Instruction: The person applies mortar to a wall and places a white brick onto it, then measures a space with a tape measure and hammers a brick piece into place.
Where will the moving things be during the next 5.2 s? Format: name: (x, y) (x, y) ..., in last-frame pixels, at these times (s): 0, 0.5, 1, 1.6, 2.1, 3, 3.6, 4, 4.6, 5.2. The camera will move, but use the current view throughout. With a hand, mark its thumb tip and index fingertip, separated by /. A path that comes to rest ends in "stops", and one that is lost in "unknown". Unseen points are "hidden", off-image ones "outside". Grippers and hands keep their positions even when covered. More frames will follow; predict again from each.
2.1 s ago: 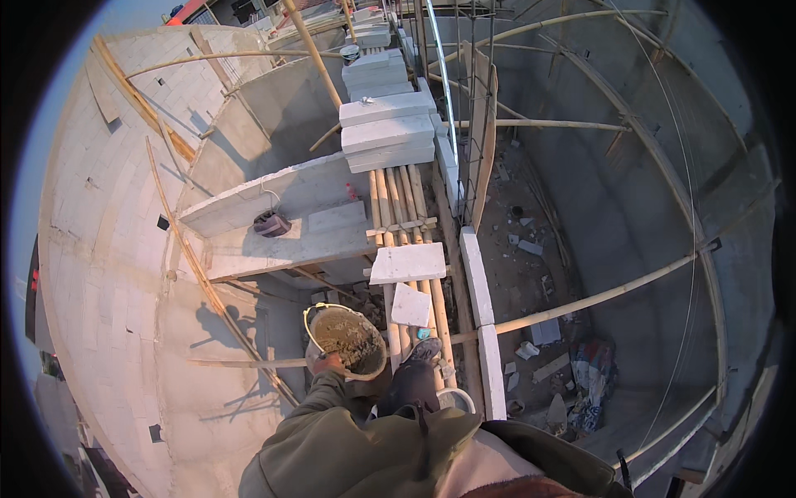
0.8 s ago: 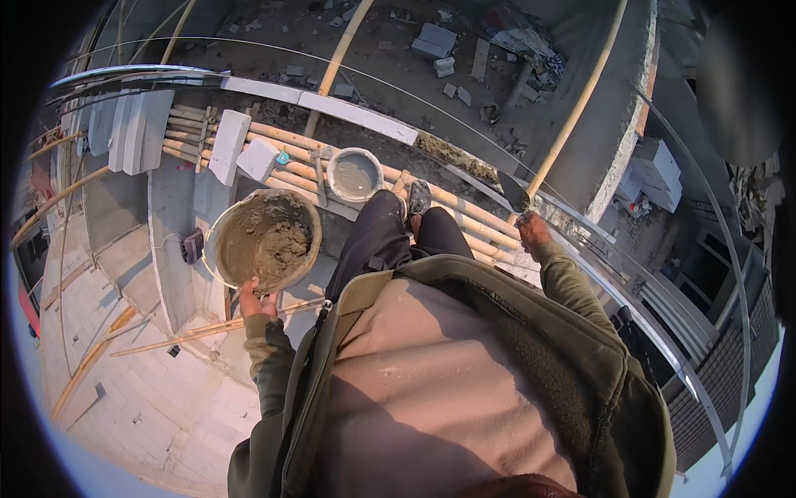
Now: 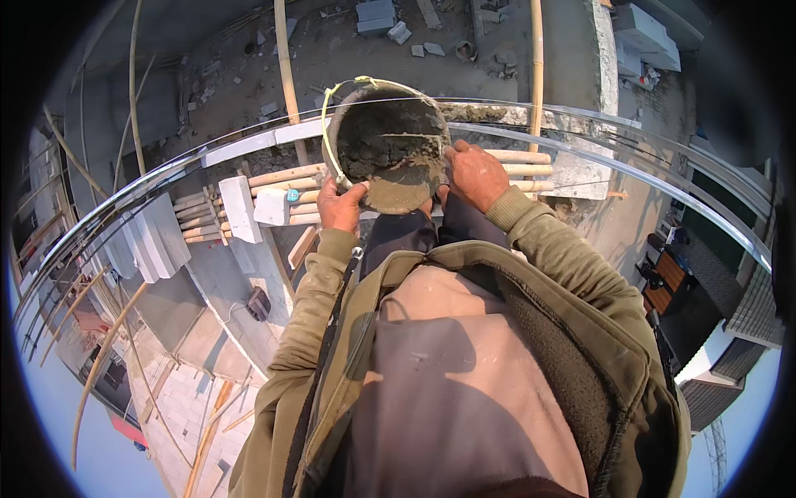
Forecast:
mortar bucket with yellow handle: (387, 147) (435, 133) (468, 162) (456, 159) (428, 174) (431, 167) (437, 166) (435, 161) (417, 158) (427, 150)
metal trowel: (420, 149) (438, 151) (482, 140) (455, 172) (439, 188) (502, 106) (523, 114) (491, 93) (423, 149) (433, 154)
left hand: (365, 184)/(356, 168) (411, 171)/(405, 144) (457, 207)/(439, 183) (454, 211)/(434, 193) (424, 215)/(399, 188) (442, 193)/(433, 194) (438, 193)/(431, 193) (439, 189)/(434, 188) (436, 180)/(419, 176) (438, 179)/(421, 174)
right hand: (454, 168)/(454, 159) (466, 173)/(466, 166) (507, 169)/(512, 165) (493, 180)/(491, 170) (468, 193)/(473, 187) (519, 113)/(526, 111) (529, 119)/(526, 113) (512, 106)/(508, 99) (448, 143)/(443, 138) (460, 155)/(457, 150)

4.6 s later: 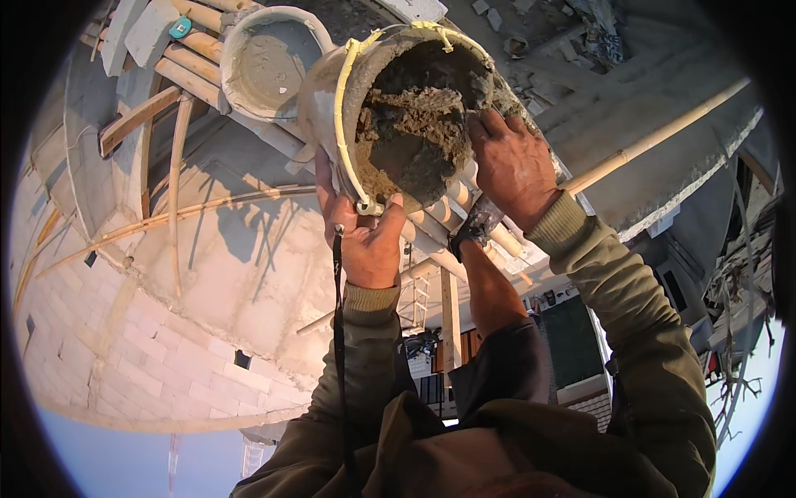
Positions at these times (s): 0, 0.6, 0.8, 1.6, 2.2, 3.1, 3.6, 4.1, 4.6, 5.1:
mortar bucket with yellow handle: (404, 118) (440, 119) (448, 116) (459, 141) (378, 142) (396, 141) (411, 132) (417, 135) (418, 123) (427, 135)
metal trowel: (425, 105) (431, 126) (439, 125) (428, 163) (577, 145) (564, 172) (449, 119) (421, 90) (416, 136) (431, 143)
left hand: (397, 200)/(370, 158) (404, 197)/(377, 152) (410, 201)/(398, 156) (413, 203)/(390, 159) (338, 203)/(330, 187) (355, 202)/(344, 182) (382, 192)/(364, 164) (374, 193)/(358, 158) (376, 184)/(353, 151) (401, 202)/(382, 162)
right hand: (481, 143)/(480, 125) (475, 177)/(476, 164) (465, 176)/(464, 170) (444, 192)/(448, 190) (590, 194)/(592, 190) (568, 199)/(571, 189) (498, 177)/(494, 145) (446, 142)/(442, 106) (461, 173)/(455, 138) (459, 182)/(455, 154)

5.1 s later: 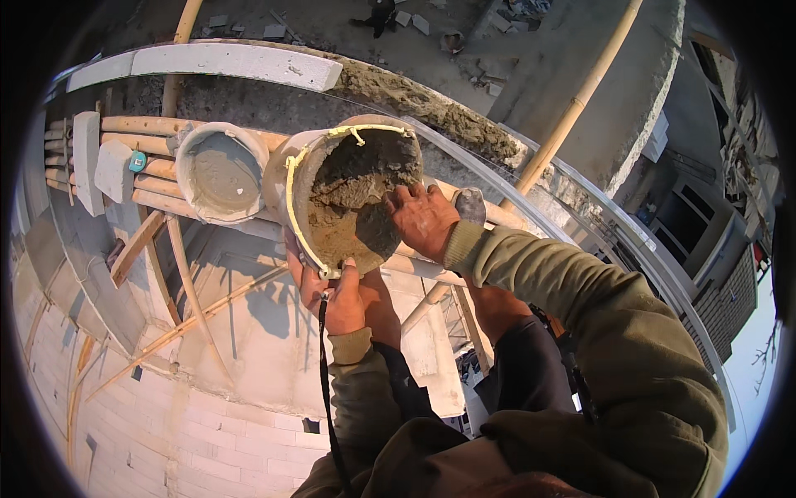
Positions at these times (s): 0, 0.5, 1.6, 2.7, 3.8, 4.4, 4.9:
mortar bucket with yellow handle: (348, 195) (358, 204) (352, 190) (255, 418) hidden hidden hidden
metal trowel: (367, 193) (356, 210) (537, 152) (338, 273) hidden hidden hidden
left hand: (351, 262)/(321, 236) (359, 274)/(302, 244) (333, 257)/(322, 243) (300, 458)/(248, 430) unknown
right hand: (406, 216)/(393, 192) (381, 248)/(382, 242) (544, 179)/(548, 170) (422, 321)/(396, 271) unknown

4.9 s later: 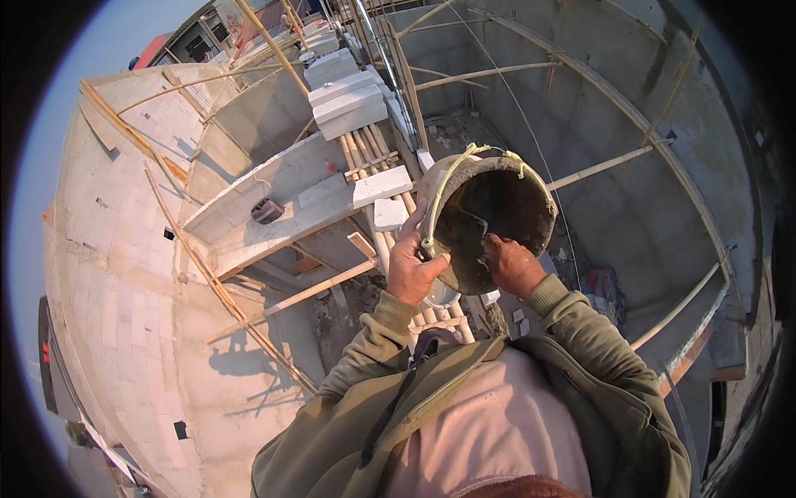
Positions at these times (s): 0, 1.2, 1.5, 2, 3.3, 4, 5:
mortar bucket with yellow handle: (488, 222) (484, 246) (474, 268) (392, 322) hidden hidden hidden
metal trowel: (470, 227) (471, 269) (485, 243) (482, 253) (505, 371) (525, 354) (501, 323)
left hand: (442, 250)/(441, 217) (456, 283)/(444, 247) (463, 294)/(450, 278) (398, 340)/(396, 344) (439, 383)/(440, 375) (466, 382)/(463, 381) (480, 386)/(477, 390)
right hand: (488, 258)/(490, 240) (487, 276)/(487, 292) (510, 268)/(508, 281) (511, 274)/(509, 285) (507, 394)/(505, 402) (524, 370)/(524, 377) (502, 331)/(506, 327)

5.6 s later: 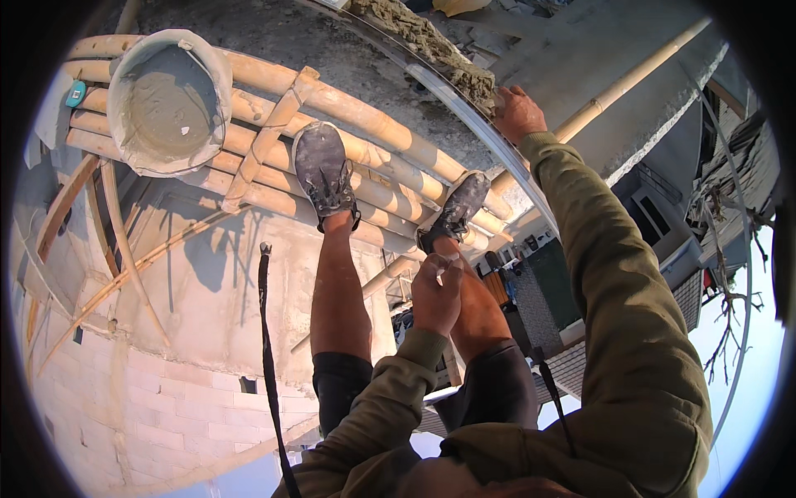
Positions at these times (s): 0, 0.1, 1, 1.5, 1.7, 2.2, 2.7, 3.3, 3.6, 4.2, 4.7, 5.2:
metal trowel: (483, 92) (499, 103) (586, 43) (427, 109) (418, 115) (541, 178) (318, 79) hidden hidden hidden hidden hidden
left hand: (457, 262)/(454, 267) (456, 262)/(454, 266) (416, 243)/(428, 257) (389, 226)/(389, 224) (361, 220)/(375, 227) (267, 370)/(258, 356) (350, 424)/(350, 415) (187, 428)/(183, 416) (201, 411)/(199, 398) (56, 404)/(54, 394) unknown
right hand: (501, 110)/(499, 91) (514, 122)/(513, 103) (538, 109)/(557, 99) (416, 170)/(432, 155) (426, 180)/(443, 156) (524, 237)/(524, 208) (539, 321)/(579, 187) unknown

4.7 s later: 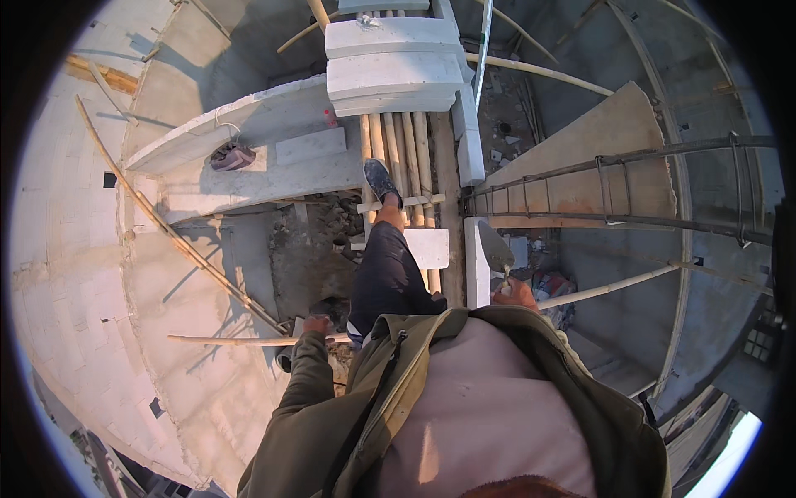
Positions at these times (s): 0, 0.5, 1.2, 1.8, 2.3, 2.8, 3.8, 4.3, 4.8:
metal trowel: (496, 253) (480, 100) (494, 86) (490, 60) (447, 27) (335, 46) (222, 129) (244, 249) (277, 427)
large white brick: (393, 75) (393, 75) (398, 78) (394, 80) (377, 105) (395, 174) (523, 310) (528, 332) (530, 386)
left hand: (326, 321)/(324, 317) (340, 118)/(338, 123) (346, 93)/(342, 105) (342, 98)/(345, 111) (344, 127)/(358, 145) (383, 155)/(412, 208) (543, 287)/(567, 311) (547, 306)/(575, 312) (536, 377)/(563, 377)
right hand: (491, 295)/(501, 289) (465, 114)/(472, 119) (475, 90)/(481, 97) (476, 70)/(480, 75) (442, 46)/(446, 52) (344, 56)/(351, 58) (238, 123)/(241, 119) (250, 234)/(249, 225) (272, 419)/(269, 414)

